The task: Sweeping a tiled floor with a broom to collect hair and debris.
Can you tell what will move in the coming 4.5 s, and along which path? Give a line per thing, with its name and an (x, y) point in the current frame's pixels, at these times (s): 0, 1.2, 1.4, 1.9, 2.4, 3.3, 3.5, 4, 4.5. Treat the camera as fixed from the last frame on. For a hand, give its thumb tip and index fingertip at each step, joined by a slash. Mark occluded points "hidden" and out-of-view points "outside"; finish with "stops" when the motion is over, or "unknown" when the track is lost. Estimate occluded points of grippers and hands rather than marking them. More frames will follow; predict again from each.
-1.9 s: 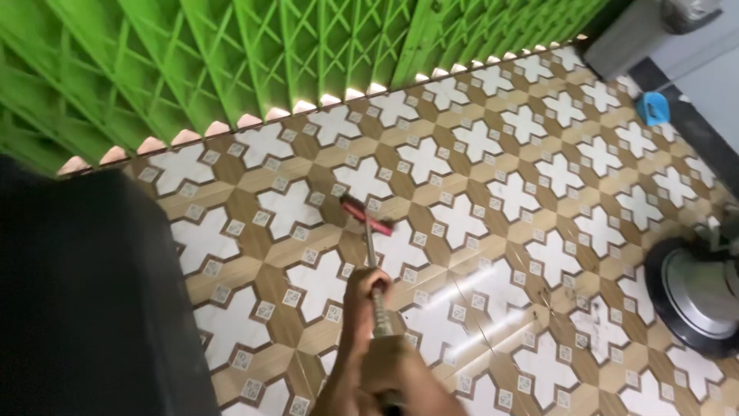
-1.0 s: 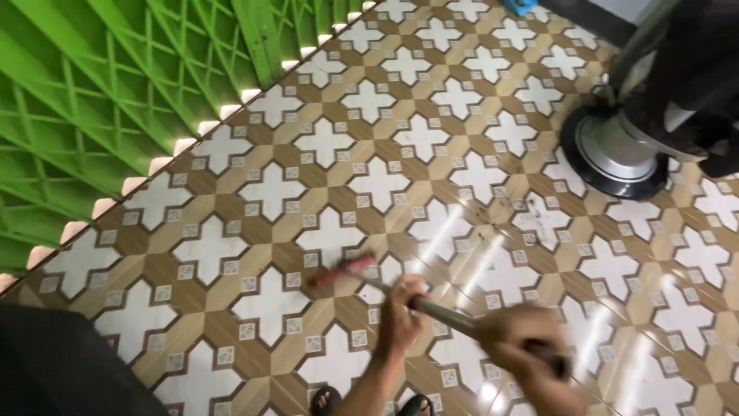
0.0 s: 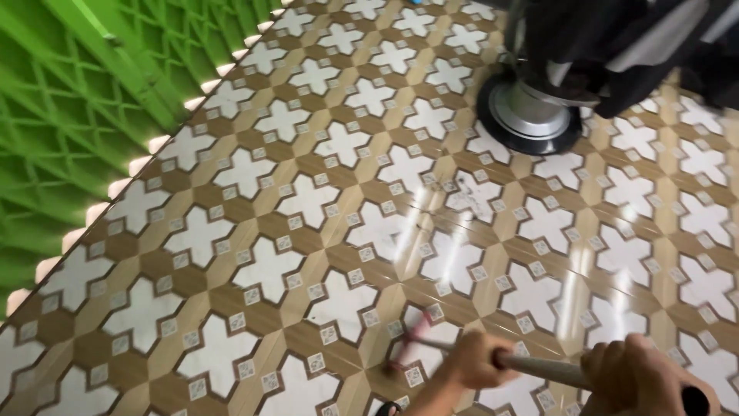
broom with red head and metal handle: (450, 348) (541, 303) (438, 241) (479, 245) (576, 278) (738, 332) (617, 266) (634, 208) (522, 151)
left hand: (513, 367)/(504, 362) (543, 335)/(542, 332) (463, 280)/(459, 277) (517, 284)/(516, 285) (560, 301)/(562, 299) (719, 364)/(698, 355) (593, 287)/(594, 284) (657, 254)/(662, 252) (528, 184)/(534, 179)

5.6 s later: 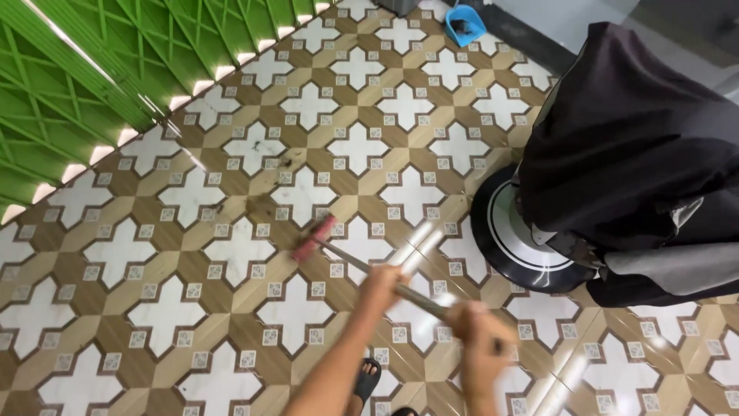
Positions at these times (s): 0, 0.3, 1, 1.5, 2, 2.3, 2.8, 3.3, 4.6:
broom with red head and metal handle: (372, 273) (439, 315) (483, 324) (523, 324) (470, 263) (522, 212) (344, 196) (504, 173) (485, 88)
left hand: (402, 275)/(403, 282) (443, 316)/(447, 319) (532, 355)/(544, 346) (514, 335)/(516, 333) (469, 275)/(466, 273) (529, 229)/(518, 231) (378, 220)/(373, 222) (510, 194)/(501, 199) (490, 119)/(484, 119)
right hand: (475, 309)/(466, 342) (491, 282)/(479, 316) (625, 362)/(620, 361) (601, 330)/(585, 342) (549, 274)/(545, 284) (555, 155)/(546, 182) (429, 211)/(426, 232) (537, 119)/(527, 140) (561, 43)/(550, 58)

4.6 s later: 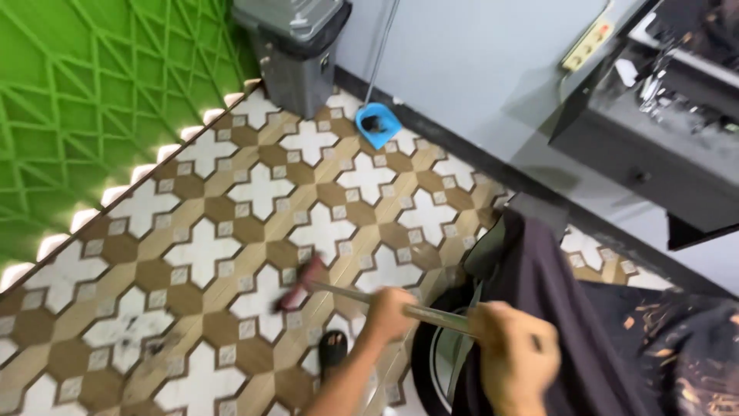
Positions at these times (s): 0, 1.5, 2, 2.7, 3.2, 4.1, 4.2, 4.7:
broom with red head and metal handle: (402, 309) (373, 229) (509, 200) (445, 181) (430, 159) (266, 177) (248, 185) (320, 68)
left hand: (417, 314)/(409, 313) (379, 236)/(375, 241) (510, 218)/(503, 225) (438, 206)/(436, 205) (436, 179)/(432, 180) (294, 188)/(291, 194) (268, 192)/(267, 195) (333, 89)/(332, 96)
right hand: (493, 312)/(479, 329) (431, 222)/(433, 222) (532, 146)/(528, 157) (516, 152)/(513, 175) (469, 136)/(464, 140) (294, 151)/(297, 149) (281, 172)/(285, 167) outside

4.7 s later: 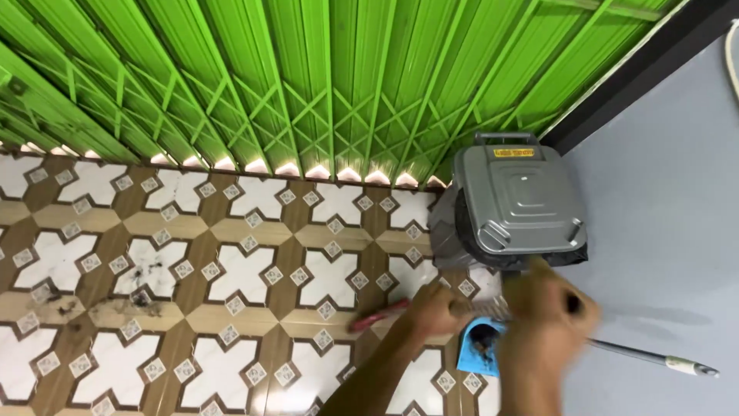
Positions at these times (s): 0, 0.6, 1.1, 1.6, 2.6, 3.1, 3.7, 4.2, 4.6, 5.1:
broom with red head and metal handle: (460, 307) (380, 249) (399, 210) (187, 211) (7, 369) outside outside outside outside outside
left hand: (463, 314)/(457, 316) (387, 248)/(384, 241) (407, 233)/(412, 225) (222, 213)/(213, 211) (64, 335)/(73, 342) outside (30, 325)/(29, 325) outside outside (38, 290)/(48, 296)
right hand: (524, 282)/(522, 284) (448, 275)/(448, 286) (418, 185)/(418, 195) (196, 175)/(218, 198) outside outside outside outside outside outside

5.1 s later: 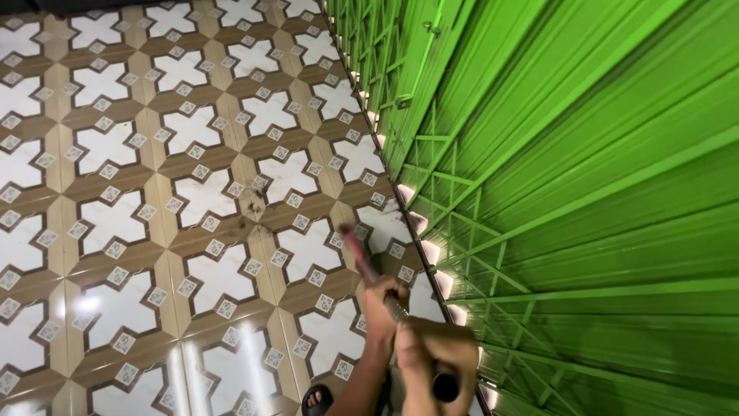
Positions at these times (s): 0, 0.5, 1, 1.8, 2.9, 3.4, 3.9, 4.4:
broom with red head and metal handle: (390, 300) (394, 288) (260, 401) (426, 327) (131, 387) (258, 206) (280, 188) (355, 145)
left hand: (404, 287)/(401, 295) (402, 287)/(401, 286) (274, 391)/(273, 374) (430, 314)/(437, 315) (207, 334)/(199, 343) (289, 214)/(281, 217) (310, 206)/(305, 212) (372, 153)/(369, 157)
right hand: (403, 332)/(414, 364) (406, 341)/(421, 368) (290, 365)/(307, 392) (439, 399)/outside (220, 349)/(234, 372) (231, 217)/(243, 238) (254, 149)/(280, 173) (312, 159)/(326, 176)

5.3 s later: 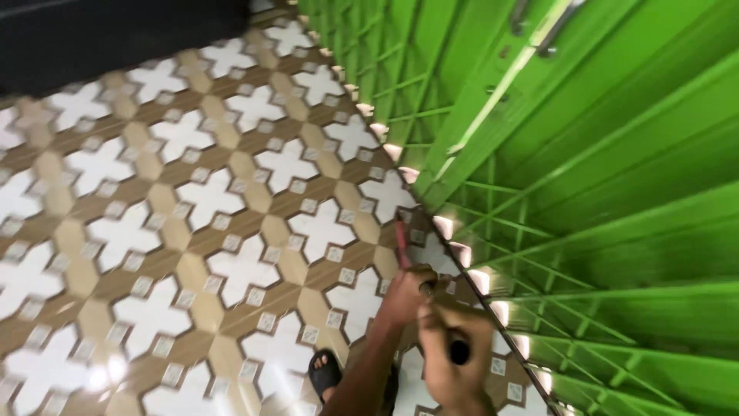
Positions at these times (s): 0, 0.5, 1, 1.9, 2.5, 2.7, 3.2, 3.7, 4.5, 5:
broom with red head and metal handle: (423, 288) (253, 390) (273, 315) (191, 366) (125, 279) (142, 290) (301, 155) (262, 206) (341, 124) (342, 111)
left hand: (437, 286)/(438, 280) (289, 372)/(287, 365) (273, 308)/(285, 332) (233, 349)/(227, 340) (196, 280)/(193, 282) (185, 289)/(185, 287) (301, 181)/(309, 170) (280, 223)/(277, 220) (359, 145)/(349, 139) (361, 131)/(354, 127)
right hand: (418, 314)/(423, 338) (289, 384)/(297, 403) (216, 315)/(241, 345) (192, 340)/(197, 357) (8, 292)/(62, 313) (130, 240)/(152, 261) (256, 168)/(264, 175) (268, 157)/(281, 177) (301, 114)/(318, 126) (309, 121)/(316, 125)

